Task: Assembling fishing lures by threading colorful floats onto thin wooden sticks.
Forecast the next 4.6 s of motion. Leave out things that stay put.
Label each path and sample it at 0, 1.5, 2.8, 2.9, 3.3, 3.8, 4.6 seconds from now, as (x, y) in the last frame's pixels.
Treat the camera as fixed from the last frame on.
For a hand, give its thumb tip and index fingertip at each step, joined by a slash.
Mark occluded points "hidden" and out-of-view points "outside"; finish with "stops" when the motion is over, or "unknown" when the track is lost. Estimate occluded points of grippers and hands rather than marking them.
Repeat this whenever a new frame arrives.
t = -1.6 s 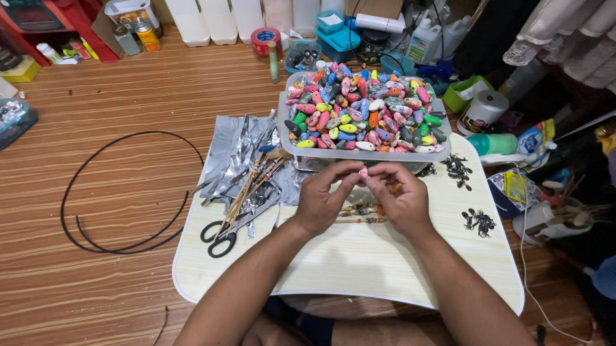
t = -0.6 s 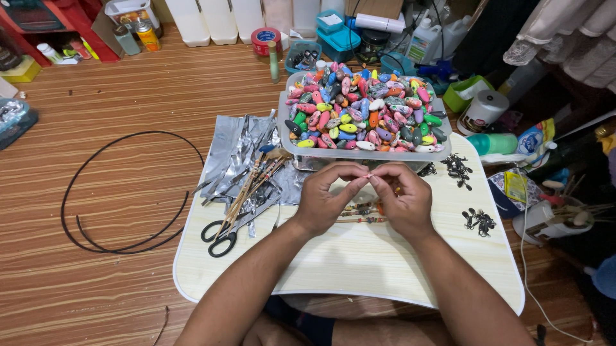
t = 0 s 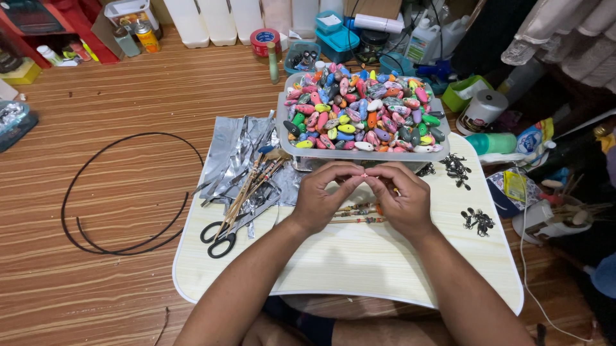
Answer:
pink marbled float: (364, 176) (362, 174) (358, 210) (358, 210) (345, 202) (331, 194) (364, 173)
left hand: (361, 180)/(362, 173) (359, 178)/(359, 170) (354, 175)/(354, 164) (356, 180)/(361, 170) (346, 181)/(351, 175) (331, 198)/(333, 191) (361, 183)/(366, 166)
right hand: (368, 175)/(367, 170) (370, 175)/(369, 169) (381, 169)/(373, 163) (379, 169)/(376, 164) (367, 195)/(361, 187) (370, 189)/(363, 181) (369, 177)/(367, 172)

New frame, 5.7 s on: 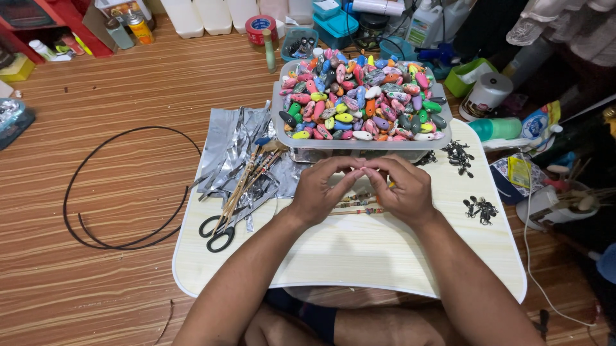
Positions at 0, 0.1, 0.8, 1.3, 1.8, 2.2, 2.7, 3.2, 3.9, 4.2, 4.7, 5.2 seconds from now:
pink marbled float: (359, 170) (360, 170) (361, 167) (353, 167) (356, 168) (360, 165) (408, 120) (382, 86) stops
wooden stick with white marbled float: (353, 198) (353, 198) (353, 198) (353, 198) (353, 198) (353, 198) (353, 198) (358, 191) (360, 191) (347, 184) (339, 184) (397, 216)
wooden stick with dark orange float: (352, 204) (352, 204) (352, 204) (352, 204) (352, 204) (352, 204) (352, 204) (352, 204) (360, 194) (354, 187) (356, 183) hidden
small yellow-handled tool: (392, 185) (391, 185) (389, 181) (391, 181) (388, 181) (395, 180) hidden hidden (409, 165) (407, 168) hidden hidden
left hand: (360, 174)/(363, 166) (362, 174)/(361, 166) (361, 172)/(361, 168) (360, 174)/(353, 160) (357, 172)/(352, 161) (358, 172)/(360, 159) (363, 203)/(366, 187) (359, 198)/(360, 190) (355, 196)/(354, 190) (354, 186)/(347, 179) (354, 186)/(348, 161) (363, 179)/(375, 154)
right hand: (364, 167)/(361, 164) (365, 167)/(362, 163) (369, 164)/(367, 162) (368, 165)/(363, 161) (362, 170)/(358, 159) (367, 166)/(368, 162) (410, 124)/(418, 114) (408, 87)/(407, 80) (389, 150)/(387, 145) (388, 150)/(381, 147) (354, 192)/(350, 174) (376, 178)/(368, 192)

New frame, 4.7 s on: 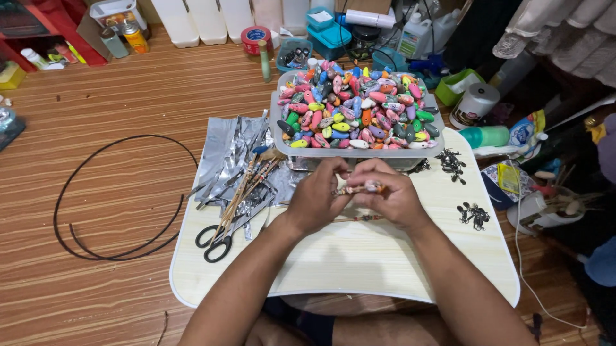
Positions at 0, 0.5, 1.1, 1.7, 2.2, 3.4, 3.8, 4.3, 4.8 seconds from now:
wooden stick with white marbled float: (342, 192) (400, 224) (406, 155) (405, 117) (417, 145) (430, 171) (412, 134) (420, 137) (421, 158)
wooden stick with dark orange float: (356, 190) hidden hidden (345, 199) stops
small yellow-handled tool: hidden hidden (404, 173) (362, 170) (356, 171) stops
left hand: (351, 193)/(345, 169) (361, 187)/(373, 162) (363, 191)/(353, 155) (351, 173)/(354, 157) stops
right hand: (352, 200)/(348, 182) (373, 186)/(365, 199) (382, 171)/(372, 164) (364, 173)/(361, 164) (361, 175)/(360, 170) (366, 177)/(356, 174) (363, 175)/(357, 168) (362, 175)/(355, 167) (368, 176)/(357, 171)

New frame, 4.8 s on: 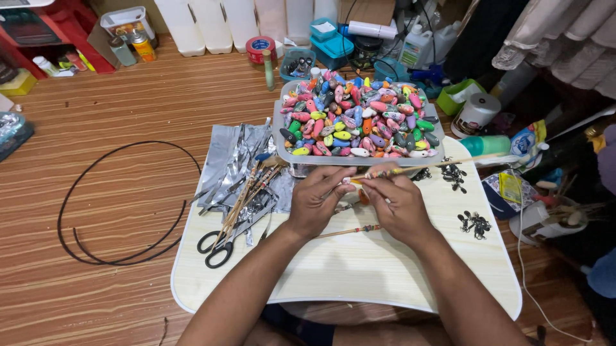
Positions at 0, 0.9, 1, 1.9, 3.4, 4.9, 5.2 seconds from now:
wooden stick with white marbled float: (414, 168) (405, 182) (420, 189) (404, 194) (407, 227) (416, 199) (400, 225)
small yellow-handled tool: (356, 181) (359, 181) (361, 183) (365, 194) (374, 192) (367, 183) (362, 185)
left hand: (352, 184)/(353, 169) (351, 182)/(356, 166) (354, 186)/(360, 167) (360, 194)/(368, 177) (357, 184)/(363, 173) (356, 187)/(354, 167) (356, 190)/(360, 173)
right hand: (369, 184)/(358, 179) (363, 185)/(361, 185) (366, 186)/(361, 183) (373, 194)/(373, 196) (361, 193)/(368, 187) (360, 185)/(363, 177) (363, 185)/(363, 176)

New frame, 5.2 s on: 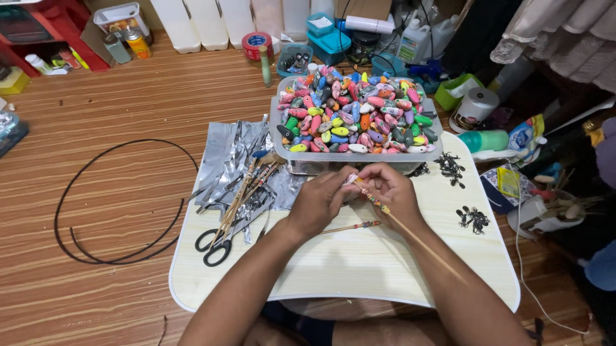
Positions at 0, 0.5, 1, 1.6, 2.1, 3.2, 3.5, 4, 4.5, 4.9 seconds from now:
wooden stick with white marbled float: (398, 222) (375, 246) (333, 216) (351, 187) (388, 220) (353, 187) (388, 174) (410, 115) (365, 128) (344, 188)
small yellow-handled tool: (360, 182) hidden hidden (362, 190) (358, 195) (365, 205) (367, 195) (379, 193) (387, 193) (394, 201)
left hand: (354, 187)/(358, 170) (361, 198)/(369, 179) (363, 195)/(363, 181) (348, 183)/(343, 172) (355, 188)/(345, 178) (357, 189)/(352, 184) (348, 180)/(334, 178) (355, 193)/(350, 185) (355, 200)/(355, 199) (366, 217)/(366, 215)
right hand: (361, 182)/(361, 173) (360, 185)/(360, 185) (366, 178)/(356, 180) (347, 198)/(350, 169) (352, 189)/(348, 170) (352, 191)/(369, 203) (345, 192)/(365, 194) (358, 187)/(362, 162) (367, 197)/(350, 186) (376, 215)/(361, 209)

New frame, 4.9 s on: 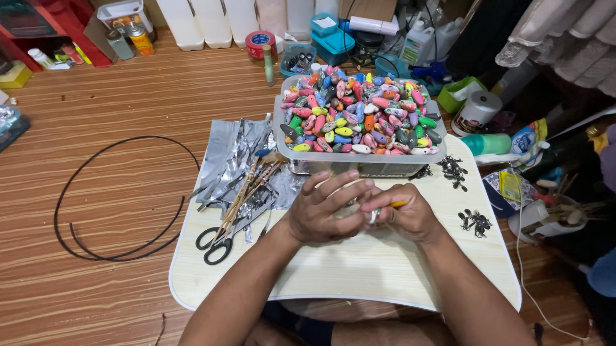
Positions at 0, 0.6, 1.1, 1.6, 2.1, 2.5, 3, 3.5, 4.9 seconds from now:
wooden stick with white marbled float: (346, 189) (312, 176) (312, 175) (312, 173) (311, 171) (311, 170) (308, 169) stops
small yellow-handled tool: (397, 204) (382, 199) (387, 190) (388, 190) (386, 185) (384, 191) (387, 186) stops
left hand: (368, 219)/(368, 217) (365, 222)/(368, 208) (370, 212)/(373, 201) (372, 212)/(374, 199) (369, 206)/(372, 187) (370, 208)/(371, 195) (369, 209)/(371, 190) (371, 209)/(374, 192) (369, 201)/(372, 194)
right hand: (378, 217)/(363, 211) (371, 208)/(351, 199) (369, 208)/(366, 203) (372, 205)/(365, 205) (367, 195)/(363, 193) (368, 203)/(364, 202) (369, 204)/(374, 199) (371, 201)/(367, 194) (367, 196)/(367, 193)

